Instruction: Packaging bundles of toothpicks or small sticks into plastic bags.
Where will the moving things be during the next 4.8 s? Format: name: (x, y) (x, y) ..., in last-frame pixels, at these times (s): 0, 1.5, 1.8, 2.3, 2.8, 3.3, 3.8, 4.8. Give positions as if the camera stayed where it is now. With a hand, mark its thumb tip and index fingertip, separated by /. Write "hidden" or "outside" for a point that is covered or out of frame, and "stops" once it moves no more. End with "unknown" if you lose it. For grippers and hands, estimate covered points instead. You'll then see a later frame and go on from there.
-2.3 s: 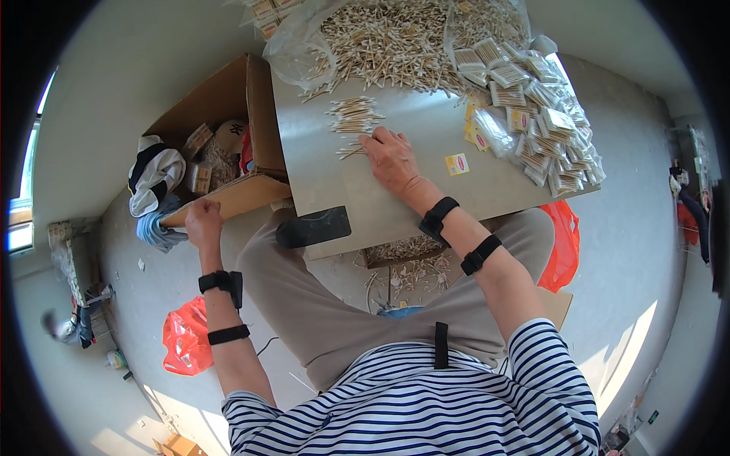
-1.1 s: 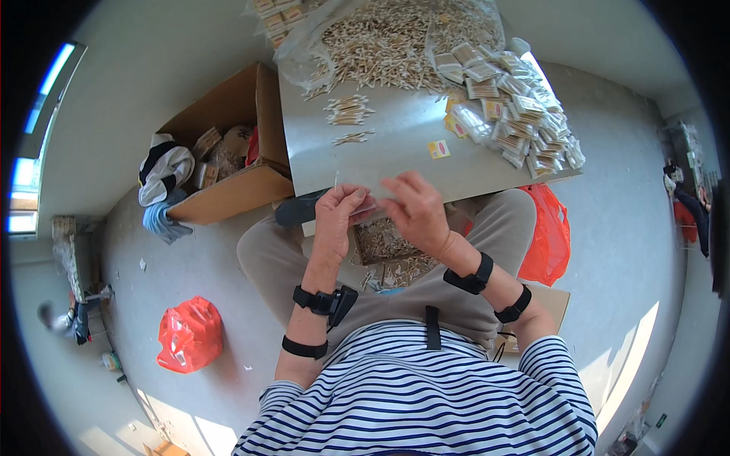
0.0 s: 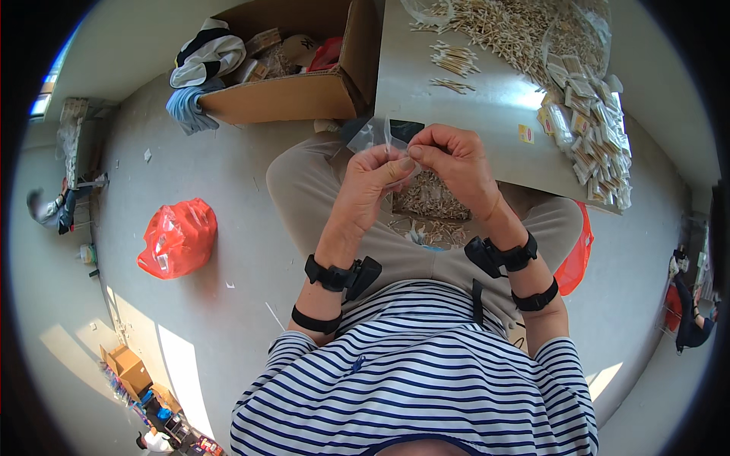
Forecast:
small clear plastic bag: (378, 139) (325, 122) (319, 126) (301, 133) (320, 132) (326, 129) (349, 128) (356, 133)
left hand: (408, 161)/(405, 163) (354, 137)/(356, 134) (360, 143)/(360, 145) (326, 127)/(331, 135) (338, 126)/(346, 137) (352, 129)/(352, 131) (379, 139)/(365, 131) (332, 140)/(320, 138)
right hand: (413, 149)/(410, 152) (367, 129)/(370, 136) (363, 126)/(368, 131) (379, 139)/(380, 126) (385, 154)/(379, 125) (385, 154)/(378, 125) (389, 154)/(388, 120) (458, 99)/(463, 87)

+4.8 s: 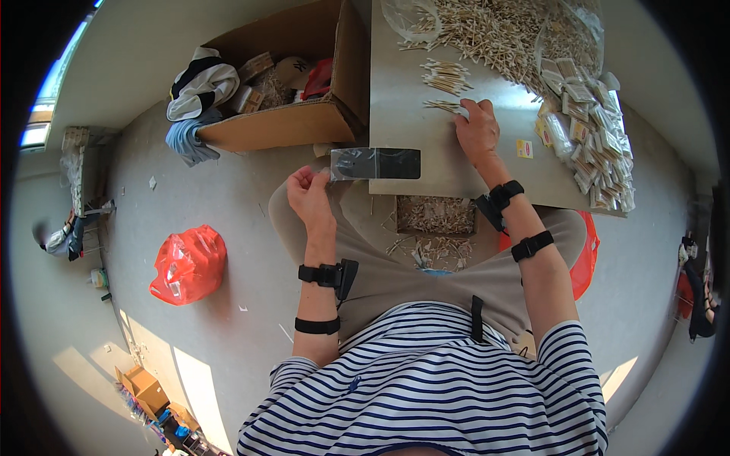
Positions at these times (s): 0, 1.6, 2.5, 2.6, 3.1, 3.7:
small bundle of cotton swabs: (446, 107) (438, 146) (438, 140) (435, 140) (434, 158) (431, 156)
loose pile of cotton swabs: (446, 76) (446, 76) (445, 80) (439, 92) (446, 108) (446, 108)
left hand: (332, 170)/(319, 168) (427, 147)/(428, 146) (429, 151)/(430, 150) (427, 152)/(427, 151) (426, 159)/(426, 158) (413, 156)/(412, 153)
right hand: (454, 117)/(459, 104) (453, 130)/(455, 128) (444, 81)/(444, 69) (439, 92)/(440, 82) (445, 140)/(447, 135) (450, 146)/(452, 142)

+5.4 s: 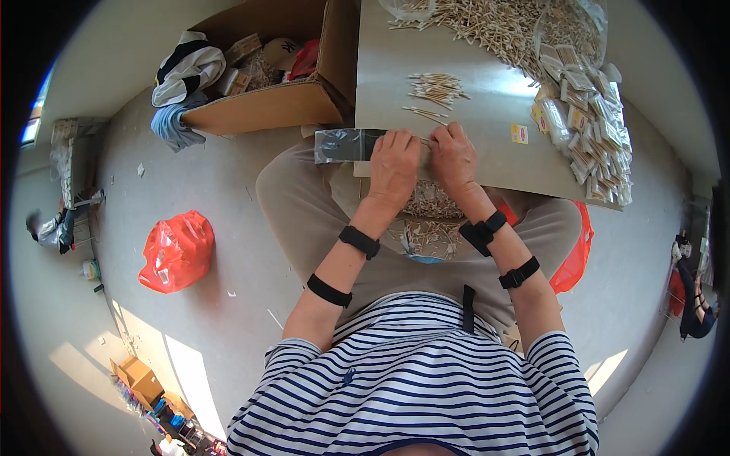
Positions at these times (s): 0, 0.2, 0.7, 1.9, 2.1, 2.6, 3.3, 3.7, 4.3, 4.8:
left hand: (410, 152)/(410, 139) (421, 173)/(421, 141) (431, 183)/(423, 140) stops
right hand: (432, 141)/(435, 139) (436, 132)/(438, 130) (430, 118)/(428, 114) (442, 100)/(441, 98) (444, 101)/(441, 98) (429, 127)/(428, 124) (436, 112)/(435, 110) (446, 108)/(443, 102) (465, 116)/(466, 113) (449, 113)/(450, 110)

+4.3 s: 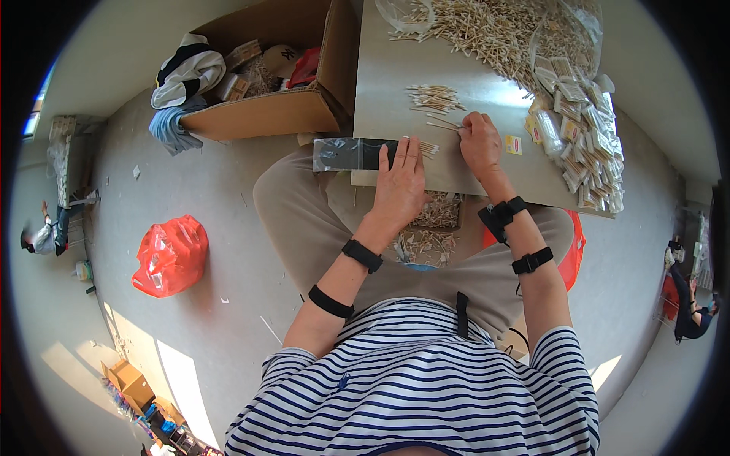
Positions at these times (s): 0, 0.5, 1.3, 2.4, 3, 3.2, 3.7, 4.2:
loose pile of cotton swabs: (433, 98) (433, 98) (433, 98) (433, 98) (430, 96) (435, 87) stops
right hand: (462, 128)/(462, 125) (446, 125)/(447, 121) (446, 126)/(447, 124) (425, 204)/(432, 143) (436, 101)/(435, 92) (442, 84)/(443, 82) (438, 113)/(437, 112) (434, 130)/(434, 127)

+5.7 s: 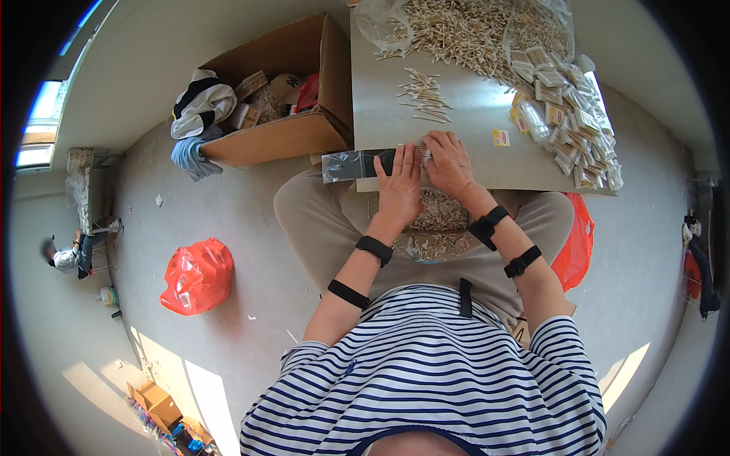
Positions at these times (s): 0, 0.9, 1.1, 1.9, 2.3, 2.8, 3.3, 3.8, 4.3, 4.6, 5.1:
right hand: (431, 163)/(425, 144) (439, 147)/(439, 124) (438, 127)/(438, 120) (442, 119)/(441, 116) (438, 118)/(435, 115) (427, 138)/(422, 135) (424, 120)/(418, 111) (433, 136)/(425, 127) (435, 140)/(431, 124) (426, 151)/(415, 137) (432, 160)/(417, 129)

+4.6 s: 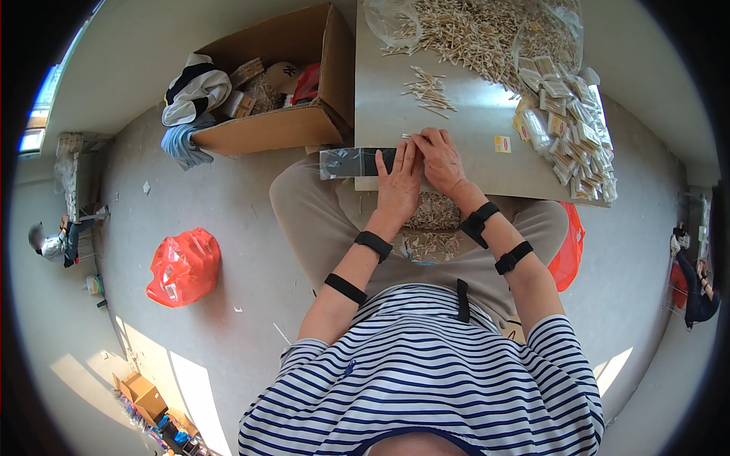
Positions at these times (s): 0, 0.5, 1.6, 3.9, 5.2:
small bundle of cotton swabs: (417, 152) (420, 155) (415, 157) (397, 160) (400, 160)
left hand: (412, 192)/(418, 148) (415, 192)/(418, 148) (405, 189)/(408, 144) (387, 178)/(387, 144) (383, 189)/(387, 172)
right hand: (424, 153)/(414, 138) (429, 161)/(418, 130) (415, 194)/(423, 141) (400, 193)/(410, 144) (402, 187)/(409, 143)

